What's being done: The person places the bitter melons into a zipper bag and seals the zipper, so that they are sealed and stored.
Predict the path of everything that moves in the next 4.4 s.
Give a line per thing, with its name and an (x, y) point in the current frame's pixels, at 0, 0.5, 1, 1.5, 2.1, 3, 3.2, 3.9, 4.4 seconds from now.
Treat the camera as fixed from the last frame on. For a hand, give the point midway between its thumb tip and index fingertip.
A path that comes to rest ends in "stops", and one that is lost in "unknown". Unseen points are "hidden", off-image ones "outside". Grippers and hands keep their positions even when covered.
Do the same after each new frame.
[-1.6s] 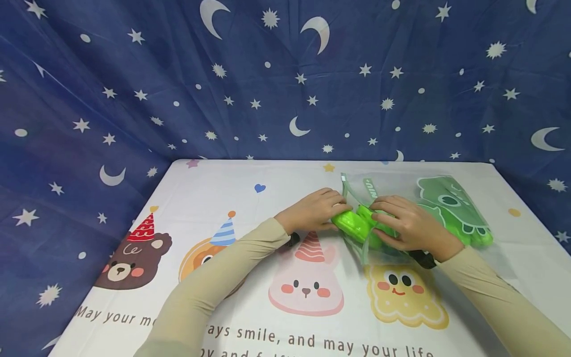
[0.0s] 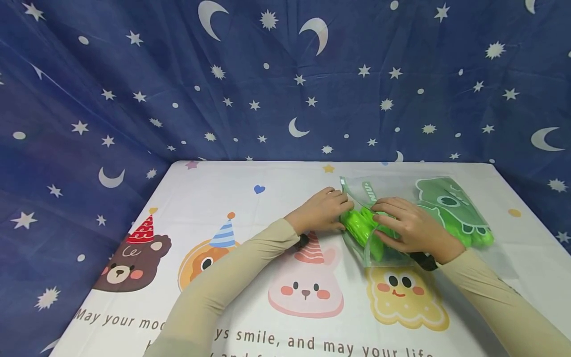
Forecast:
green bitter melon: (368, 230) (369, 230) (370, 230) (370, 229) (369, 242) (370, 248) (369, 249) (367, 251) (371, 257)
clear zipper bag with green dinosaur print: (421, 220) (423, 220) (425, 220) (425, 220) (421, 226) (415, 230) (413, 230) (407, 229) (406, 229)
left hand: (346, 219) (350, 216) (346, 218) (334, 210) (334, 183) (330, 187) (328, 189) (319, 194) (323, 192)
right hand: (371, 225) (372, 226) (372, 226) (372, 227) (368, 243) (356, 259) (356, 260) (353, 265) (350, 235)

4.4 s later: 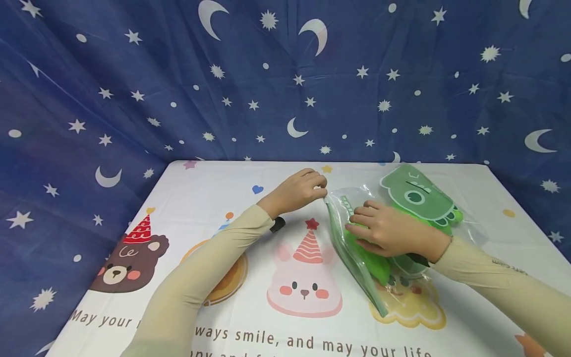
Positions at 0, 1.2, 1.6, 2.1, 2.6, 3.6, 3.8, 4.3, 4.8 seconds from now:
green bitter melon: (370, 256) (378, 264) (380, 264) (376, 261) (373, 253) (370, 250) (369, 248) (360, 231) (350, 221)
clear zipper bag with green dinosaur print: (404, 228) (406, 233) (407, 232) (406, 229) (404, 223) (404, 219) (404, 217) (399, 212) (389, 210)
left hand: (322, 191) (338, 200) (330, 196) (332, 196) (326, 183) (331, 186) (329, 183) (323, 184) (316, 182)
right hand: (349, 234) (345, 207) (349, 213) (348, 213) (350, 218) (348, 216) (348, 220) (348, 229) (339, 236)

